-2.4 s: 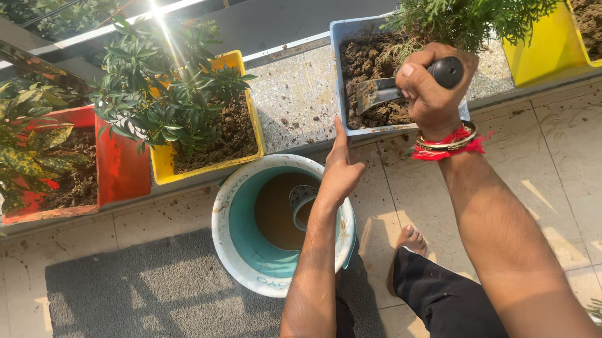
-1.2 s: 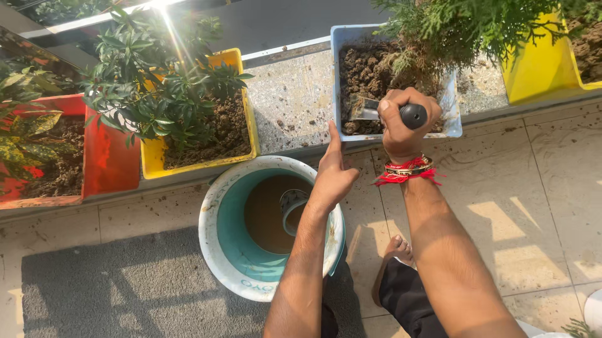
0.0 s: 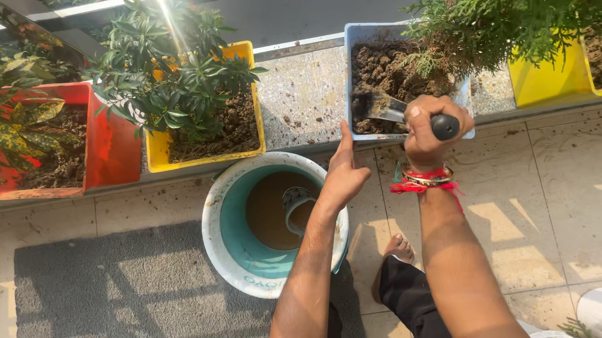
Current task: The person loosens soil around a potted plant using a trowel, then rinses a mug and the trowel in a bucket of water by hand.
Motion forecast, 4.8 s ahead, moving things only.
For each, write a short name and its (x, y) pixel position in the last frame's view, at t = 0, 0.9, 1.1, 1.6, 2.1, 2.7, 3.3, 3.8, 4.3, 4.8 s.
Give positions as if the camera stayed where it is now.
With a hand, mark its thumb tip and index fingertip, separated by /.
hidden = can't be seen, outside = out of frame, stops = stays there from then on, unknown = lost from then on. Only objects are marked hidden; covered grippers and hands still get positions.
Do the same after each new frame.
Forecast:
metal trowel with black handle: (406, 114) (420, 111) (409, 95) (417, 96) (435, 116) (414, 116) (411, 129) (443, 128) (417, 127) (440, 134)
right hand: (429, 109)/(430, 124) (426, 99)/(428, 116) (426, 80)/(431, 89) (439, 83)/(441, 97) (446, 100)/(453, 119) (428, 99)/(432, 118) (427, 120)/(435, 138) (456, 126)/(462, 143) (422, 112)/(431, 128) (438, 126)/(444, 141)

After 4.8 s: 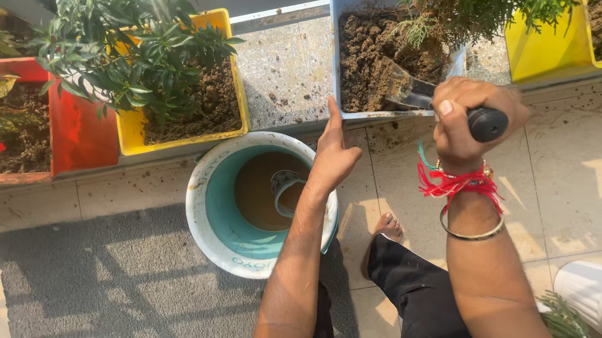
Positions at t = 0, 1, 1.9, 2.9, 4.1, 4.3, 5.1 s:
metal trowel with black handle: (435, 99) (450, 97) (443, 97) (461, 98) (460, 114) (432, 105) (445, 103)
right hand: (433, 90)/(439, 107) (492, 103)/(495, 118) (482, 94)/(480, 113) (497, 81)/(504, 88) (515, 98)/(532, 98) (476, 103)/(478, 118) (492, 89)/(493, 107)

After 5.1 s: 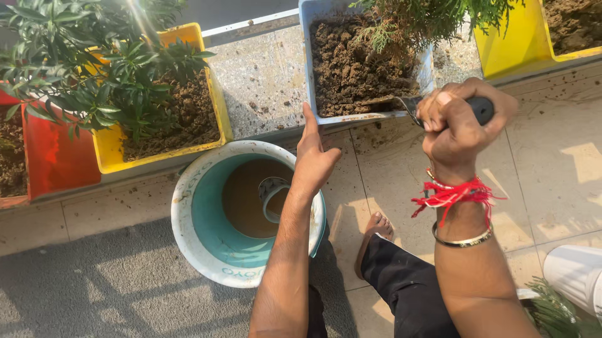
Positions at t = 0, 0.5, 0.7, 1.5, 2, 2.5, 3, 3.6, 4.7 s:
metal trowel with black handle: (414, 108) (414, 108) (424, 114) (404, 133) (402, 133) (405, 136) (406, 137) (405, 136) (422, 128)
left hand: (335, 148)/(300, 96) (331, 148)/(298, 100) (333, 151)/(300, 101) (336, 126)/(294, 99) (349, 120)/(290, 98) (346, 122)/(291, 99) (347, 121)/(292, 96) stops
right hand: (455, 93)/(458, 110) (437, 91)/(442, 109) (443, 107)/(449, 123) (402, 147)/(411, 153) (390, 155)/(402, 159) (390, 163)/(403, 164) (393, 169)/(405, 169) (392, 175)/(403, 174) (479, 162)/(454, 164)

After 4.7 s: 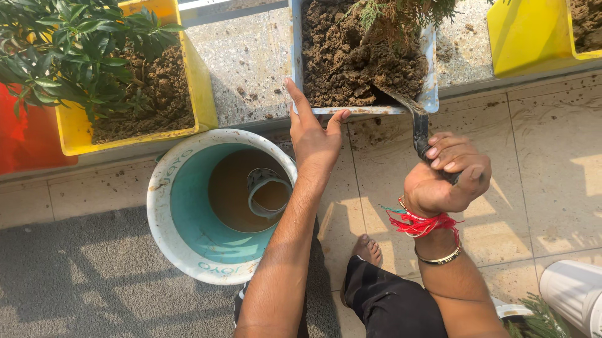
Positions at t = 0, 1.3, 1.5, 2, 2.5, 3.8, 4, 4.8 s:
metal trowel with black handle: (420, 127) (438, 107) (441, 88) (430, 84) (431, 115) (460, 93) (435, 103) (438, 109)
right hand: (481, 170)/(453, 170) (489, 126)/(488, 130) (491, 87)/(503, 72) (449, 76)/(452, 82) (515, 86)/(497, 115) (517, 104)/(511, 120) (479, 113)/(477, 124) (478, 126)/(481, 123)

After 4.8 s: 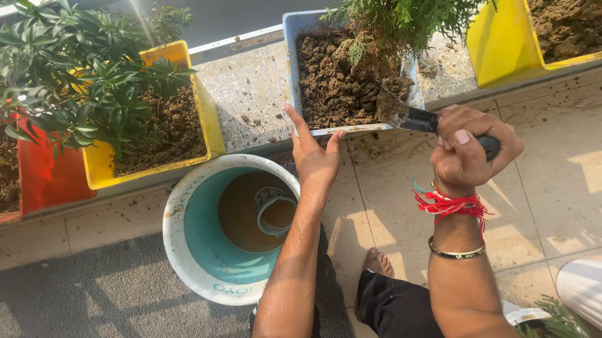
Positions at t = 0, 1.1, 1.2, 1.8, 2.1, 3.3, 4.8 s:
metal trowel with black handle: (428, 122) (416, 80) (411, 78) (405, 120) (396, 153) (406, 174) (406, 161)
left hand: (342, 133)/(283, 106) (339, 129)/(287, 106) (341, 127)/(286, 102) (336, 127)/(287, 99) (330, 128)/(284, 99) (329, 130)/(281, 103) (324, 138)/(275, 112)
right hand: (464, 135)/(467, 132) (459, 84)/(459, 94) (446, 92)/(456, 93) (424, 140)/(410, 132) (403, 182)/(421, 157) (430, 207)/(408, 198) (418, 182)/(422, 173)

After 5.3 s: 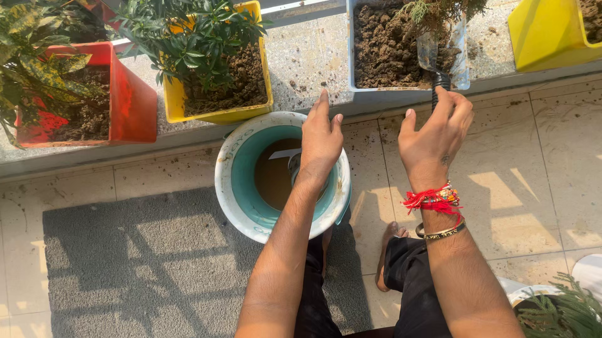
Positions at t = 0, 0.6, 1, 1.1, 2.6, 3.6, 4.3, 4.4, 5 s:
translucent plastic mug with leaf print: (296, 167) (295, 152) (293, 150) (292, 147) (290, 166) (345, 54) (359, 39) (356, 42) (349, 51)
left hand: (338, 115)/(322, 89) (282, 162)/(283, 160) (281, 158)/(272, 150) (282, 159)/(275, 152) (403, 174)/(404, 144) (349, 109)/(320, 82) (333, 114)/(291, 82) (333, 114)/(290, 82) (334, 121)/(283, 90)
right hand: (413, 113)/(439, 90) (304, 162)/(302, 157) (292, 168)/(287, 156) (289, 171)/(285, 162) (323, 165)/(319, 163) (394, 73)/(386, 82) (416, 62)/(408, 65) (405, 61)/(395, 67) (401, 56)/(390, 60)

